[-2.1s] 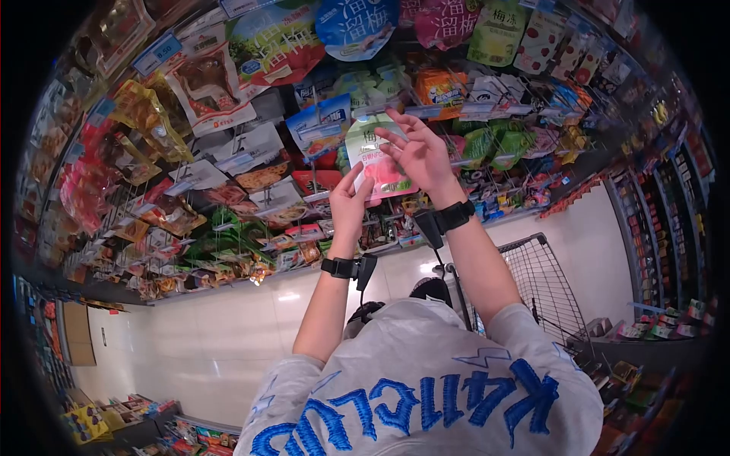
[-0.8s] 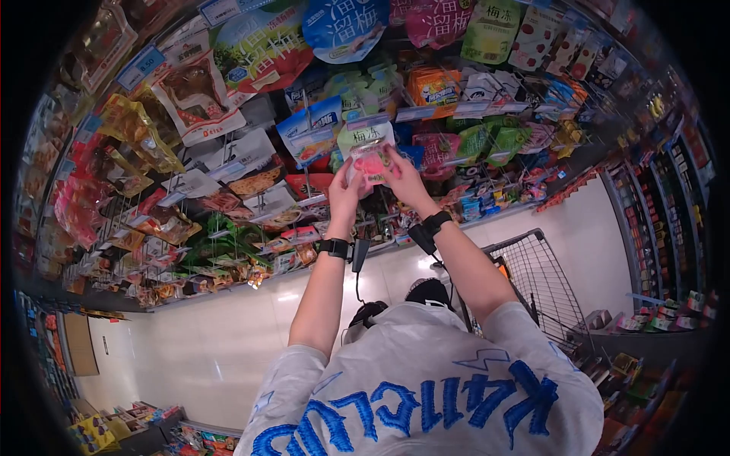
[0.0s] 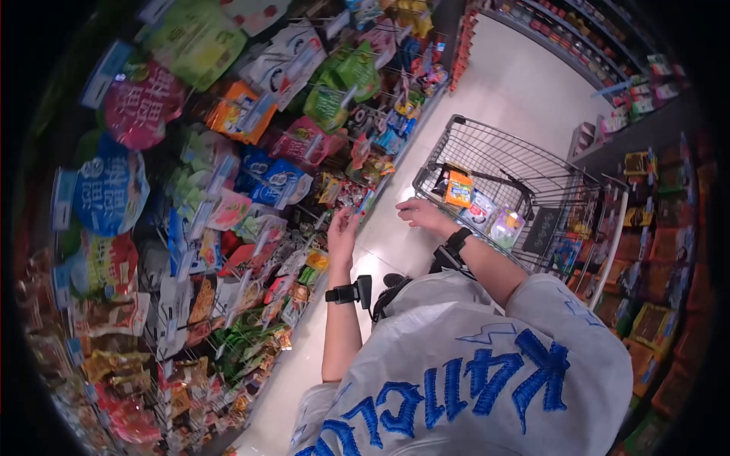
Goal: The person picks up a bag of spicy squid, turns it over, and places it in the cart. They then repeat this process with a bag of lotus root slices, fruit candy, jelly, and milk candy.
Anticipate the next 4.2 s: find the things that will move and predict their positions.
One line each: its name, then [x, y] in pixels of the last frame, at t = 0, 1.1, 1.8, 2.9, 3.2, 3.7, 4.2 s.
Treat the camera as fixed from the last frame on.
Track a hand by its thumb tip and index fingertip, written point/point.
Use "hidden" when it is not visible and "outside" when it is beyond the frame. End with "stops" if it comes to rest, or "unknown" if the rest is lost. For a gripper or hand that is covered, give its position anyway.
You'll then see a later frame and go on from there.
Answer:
green and purple jelly pouch: [506, 228] [516, 219] [518, 197] [313, 221] [260, 252] [247, 227] [251, 202]
left hand: [357, 216]/[352, 208] [509, 214]/[501, 214] [516, 196]/[515, 194] [322, 243]/[325, 233] [288, 264]/[286, 252] [299, 247]/[280, 237] [303, 233]/[270, 230]
right hand: [401, 214]/[397, 209] [506, 241]/[508, 241] [524, 208]/[517, 213] [357, 250]/[348, 230] [320, 246]/[312, 237] [308, 235]/[296, 220] [309, 221]/[296, 207]

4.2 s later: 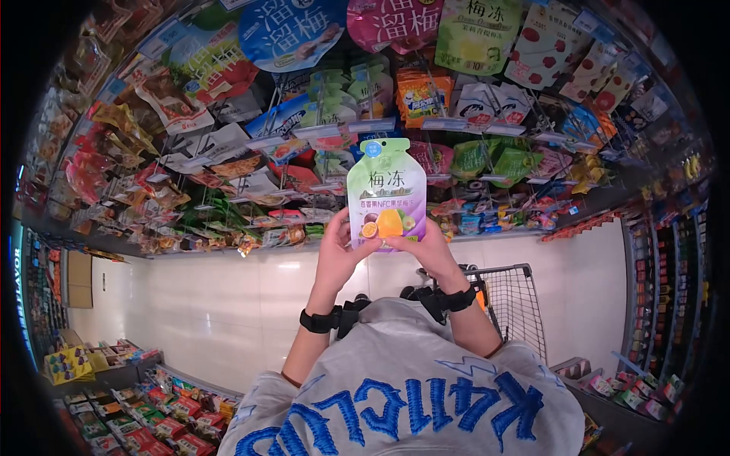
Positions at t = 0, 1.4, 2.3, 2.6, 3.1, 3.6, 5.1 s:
green and purple jelly pouch: [387, 196] [377, 202] [382, 197] [359, 200] [373, 207] [375, 236] [373, 209]
left hand: [378, 242]/[359, 209] [372, 253]/[359, 224] [376, 251]/[355, 219] [351, 238]/[350, 216] [352, 234]/[351, 223] [351, 242]/[350, 229] [328, 217]/[349, 220]
right hand: [391, 240]/[392, 219] [385, 243]/[379, 225] [384, 239]/[379, 226] [388, 234]/[380, 219] [397, 228]/[395, 212] [399, 235]/[394, 222] [407, 225]/[399, 204]

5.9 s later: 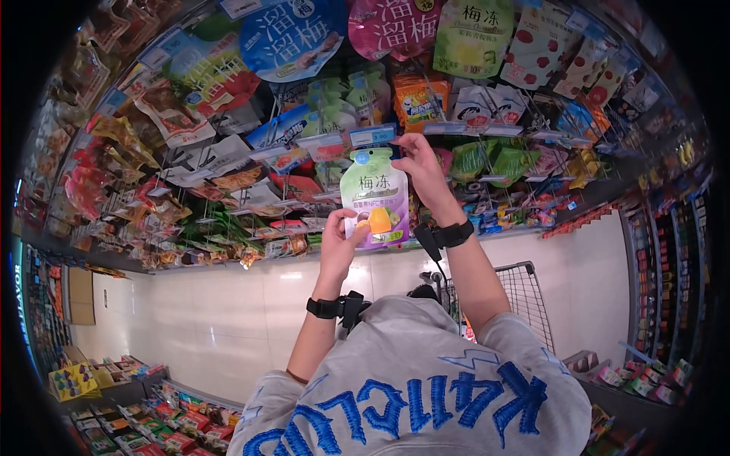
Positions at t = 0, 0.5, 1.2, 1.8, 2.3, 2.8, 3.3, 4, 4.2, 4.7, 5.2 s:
green and purple jelly pouch: [375, 199] [377, 177] [380, 166] [381, 163] [378, 161] [371, 138] stops
metal shopping cart: [511, 310] [511, 310] [511, 310] [511, 310] [511, 310] [511, 310] [503, 363] [528, 379] [534, 376] [541, 350] [550, 340]
left hand: [367, 227]/[356, 214] [370, 202]/[358, 189] [372, 179]/[362, 168] [375, 176]/[368, 167] [370, 185]/[364, 170] [387, 252]/[386, 238] [438, 296]/[440, 286] [506, 368]/[505, 356] [512, 366]/[512, 355] [533, 322]/[536, 312] [547, 294]/[545, 290]
right hand: [395, 163]/[399, 143] [410, 154]/[413, 137] [406, 163]/[406, 148] [399, 177]/[398, 161] [394, 186]/[399, 166] [418, 277]/[420, 266] [457, 385]/[464, 388] [474, 384]/[480, 378] [486, 381]/[488, 376] [506, 363]/[515, 363] [532, 349]/[528, 356]

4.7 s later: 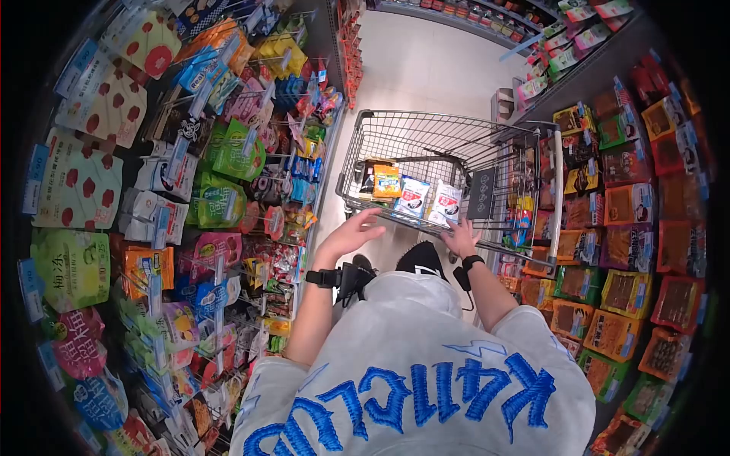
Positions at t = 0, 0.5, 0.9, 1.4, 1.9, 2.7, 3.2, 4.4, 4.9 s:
orange fruit candy bag: [387, 181] [387, 181] [387, 181] [383, 187] [383, 191] [359, 216] [288, 244] [270, 283] [273, 279]
metal shopping cart: [448, 185] [441, 139] [400, 180] stops
left hand: [384, 230]/[381, 211] [370, 182]/[368, 177] [386, 144]/[387, 147] [387, 144]/[381, 148] [393, 147]/[392, 147] [332, 170]/[337, 171] [276, 297]/[273, 288] [233, 348]/[236, 348] [244, 341]/[231, 345]
right hand: [441, 236]/[448, 222] [440, 198]/[448, 201] [433, 167]/[441, 174] [407, 159]/[408, 158] [402, 146]/[403, 156] [354, 171]/[352, 176] [284, 245]/[277, 254] [250, 328]/[246, 326] [249, 320]/[246, 321]

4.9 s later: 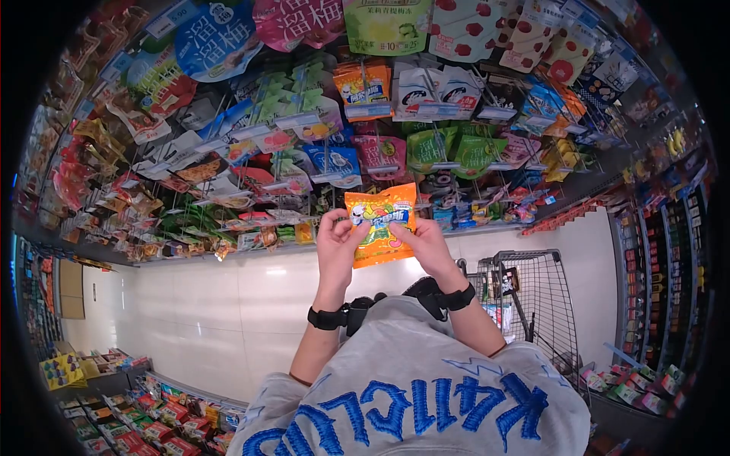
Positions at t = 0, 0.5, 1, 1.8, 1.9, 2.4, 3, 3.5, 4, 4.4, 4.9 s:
orange fruit candy bag: [382, 225] [395, 212] [368, 214] [398, 218] [399, 216] [371, 228] [387, 244] [380, 243] [374, 237] [370, 209] [369, 174]
left hand: [366, 227]/[350, 211] [380, 232]/[364, 218] [370, 232]/[366, 218] [370, 234]/[355, 220] [371, 238]/[361, 226] [373, 236]/[371, 226] [363, 239]/[368, 237] [361, 248]/[362, 233] [360, 243]/[362, 228] [347, 211]/[340, 199] [351, 175]/[353, 175]
right hand: [394, 229]/[385, 224] [406, 220]/[401, 209] [411, 222]/[411, 203] [413, 223]/[409, 213] [414, 222]/[411, 213] [399, 242]/[393, 228] [405, 243]/[401, 234] [401, 241]/[399, 232] [399, 231]/[393, 225] [394, 211]/[398, 188] [383, 136]/[399, 111]

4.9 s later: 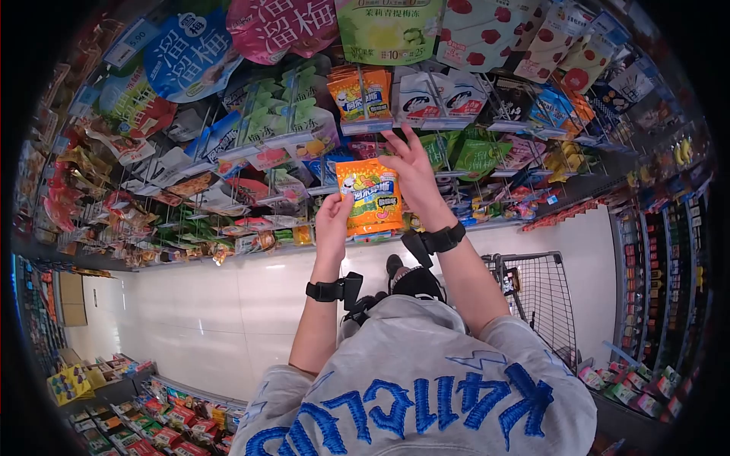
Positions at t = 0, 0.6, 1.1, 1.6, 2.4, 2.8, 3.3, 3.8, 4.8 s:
orange fruit candy bag: [370, 196] [368, 163] [372, 143] [365, 139] [372, 148] [368, 143] [366, 141] [369, 143] [370, 150]
left hand: [350, 197]/[351, 195] [343, 162]/[346, 161] [348, 139]/[349, 139] [337, 142]/[341, 141] [345, 144]/[338, 137] [348, 143]/[350, 119] [347, 145]/[347, 119] [352, 148]/[353, 124] [365, 151]/[356, 136]
right hand: [384, 158]/[401, 126] [391, 153]/[411, 99] [393, 154]/[412, 97] [391, 157]/[407, 101] [390, 161]/[401, 103] [389, 160]/[397, 106] [384, 163]/[396, 105] [383, 164]/[397, 107] [386, 170]/[387, 149]

